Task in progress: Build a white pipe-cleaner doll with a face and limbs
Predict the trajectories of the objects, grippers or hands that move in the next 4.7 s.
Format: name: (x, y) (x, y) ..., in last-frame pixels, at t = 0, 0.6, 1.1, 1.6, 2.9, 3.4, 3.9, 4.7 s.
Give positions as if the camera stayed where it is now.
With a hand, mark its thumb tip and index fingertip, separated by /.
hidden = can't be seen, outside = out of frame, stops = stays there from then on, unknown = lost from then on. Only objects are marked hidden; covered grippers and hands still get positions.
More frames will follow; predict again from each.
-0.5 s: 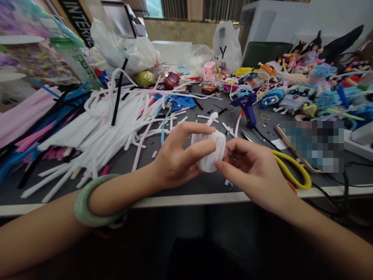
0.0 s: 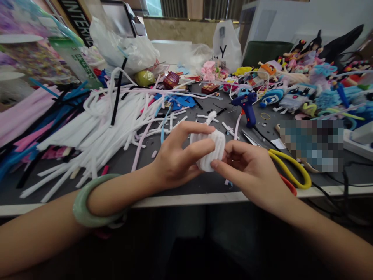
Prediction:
left hand: (215, 159)/(215, 147) (216, 159)/(214, 143) (214, 155)/(213, 140) (215, 155)/(212, 141) (215, 155)/(214, 141) (213, 154)/(214, 140) (216, 157)/(213, 141) (215, 161)/(217, 167)
right hand: (211, 163)/(221, 167) (211, 167)/(221, 164) (232, 145)/(224, 146) (224, 153)/(239, 160) (235, 143)/(227, 144) (236, 135)/(234, 149) (225, 151)/(231, 160) (220, 155)/(226, 145)

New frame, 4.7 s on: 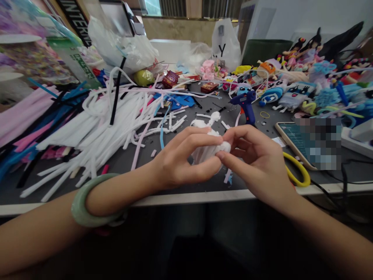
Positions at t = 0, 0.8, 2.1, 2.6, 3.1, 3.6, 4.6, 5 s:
white pipe-cleaner doll: (209, 149) (211, 153) (213, 149) (208, 140) (203, 135) (205, 139) (210, 146) (210, 145)
scissors with red and yellow handles: (290, 165) (290, 165) (290, 165) (265, 155) (265, 155) (287, 148) (257, 156) (256, 157)
left hand: (213, 160)/(215, 165) (211, 160)/(219, 159) (212, 164)/(221, 155) (213, 159)/(220, 143) (213, 162)/(200, 98) (214, 161)/(220, 130) (203, 155)/(224, 152) (205, 156)/(225, 153)
right hand: (218, 154)/(224, 144) (219, 152)/(227, 143) (235, 142)/(229, 141) (270, 172)/(282, 173) (273, 168)/(284, 168) (293, 163)/(312, 158) (250, 172)/(253, 149) (250, 173)/(258, 162)

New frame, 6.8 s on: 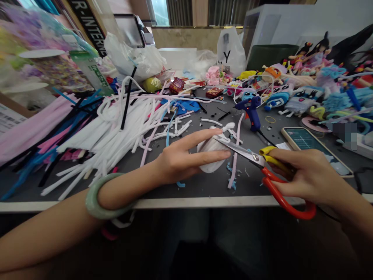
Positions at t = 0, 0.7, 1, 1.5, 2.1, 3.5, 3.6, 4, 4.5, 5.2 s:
white pipe-cleaner doll: (213, 152) (212, 153) (212, 153) (213, 156) (214, 158) (206, 134) (204, 133) (206, 135) (209, 142) (208, 144)
scissors with red and yellow handles: (266, 166) (265, 167) (267, 167) (262, 165) (263, 170) (277, 142) (276, 145) (266, 150) (259, 158) (258, 160)
left hand: (209, 160)/(225, 157) (207, 161)/(228, 161) (207, 162)/(226, 161) (209, 165)/(228, 164) (210, 170)/(228, 169) (216, 160)/(213, 113) (216, 157)/(210, 114) (213, 160)/(206, 117) (210, 162)/(204, 134) (211, 159)/(205, 138)
right hand: (262, 179)/(265, 169) (261, 181)/(269, 173) (263, 180)/(272, 174) (259, 180)/(258, 165) (259, 186)/(270, 177) (269, 151)/(281, 151) (268, 154)/(280, 158) (261, 165)/(272, 162) (258, 171)/(269, 169) (255, 173)/(266, 170)

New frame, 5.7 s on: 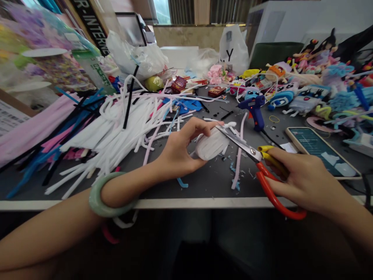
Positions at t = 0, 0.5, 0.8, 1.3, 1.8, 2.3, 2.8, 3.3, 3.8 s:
scissors with red and yellow handles: (261, 161) (261, 161) (260, 158) (261, 155) (260, 158) (260, 157) (264, 151) (287, 155) (273, 158)
left hand: (213, 159)/(210, 139) (212, 157)/(209, 137) (213, 156)/(207, 133) (208, 154)/(208, 135) (204, 155)/(210, 137) (201, 153)/(207, 138) (200, 152)/(208, 140) (202, 151)/(207, 135) (209, 156)/(211, 136)
right hand: (259, 174)/(271, 172) (257, 173)/(274, 174) (255, 171)/(272, 172) (256, 168)/(260, 159) (255, 170)/(262, 162) (255, 169)/(269, 168) (262, 160)/(267, 155) (282, 161)/(304, 169) (272, 167)/(291, 174)

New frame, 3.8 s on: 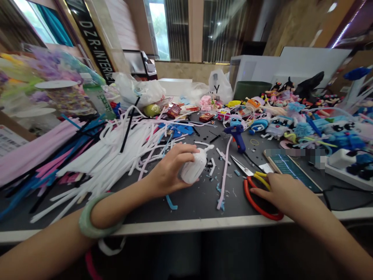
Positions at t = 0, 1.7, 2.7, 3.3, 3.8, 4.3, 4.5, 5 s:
white pipe-cleaner doll: (194, 166) (197, 165) (197, 166) (196, 164) (195, 156) (186, 146) (189, 150) (193, 149)
left hand: (197, 178)/(197, 163) (193, 173)/(197, 163) (194, 171)/(197, 163) (194, 172)/(194, 161) (197, 173)/(190, 149) (184, 148)/(170, 130) (186, 152)/(173, 131) (182, 146)/(185, 131)

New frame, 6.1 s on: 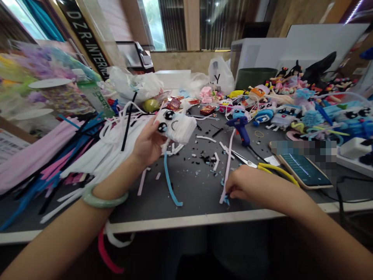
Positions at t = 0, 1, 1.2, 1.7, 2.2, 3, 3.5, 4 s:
white pipe-cleaner doll: (177, 126) (162, 116) (160, 117) (162, 116) (157, 115) (161, 121) (168, 129) (166, 127)
pale pink pipe cleaner: (228, 165) (193, 155) (194, 152) (197, 152) stops
left hand: (163, 120)/(166, 115) (149, 115)/(149, 110) (148, 114)/(145, 109) (148, 115)/(148, 109) (146, 110)/(145, 106) (147, 114)/(149, 108) (156, 121)/(159, 114) (154, 120)/(159, 113)
right hand: (237, 192)/(228, 197) (197, 162)/(198, 157) (200, 157)/(197, 154) (213, 159)/(198, 157) (217, 162)/(202, 151) (198, 158)/(191, 153) (197, 166)/(192, 171) (195, 165)/(191, 171)

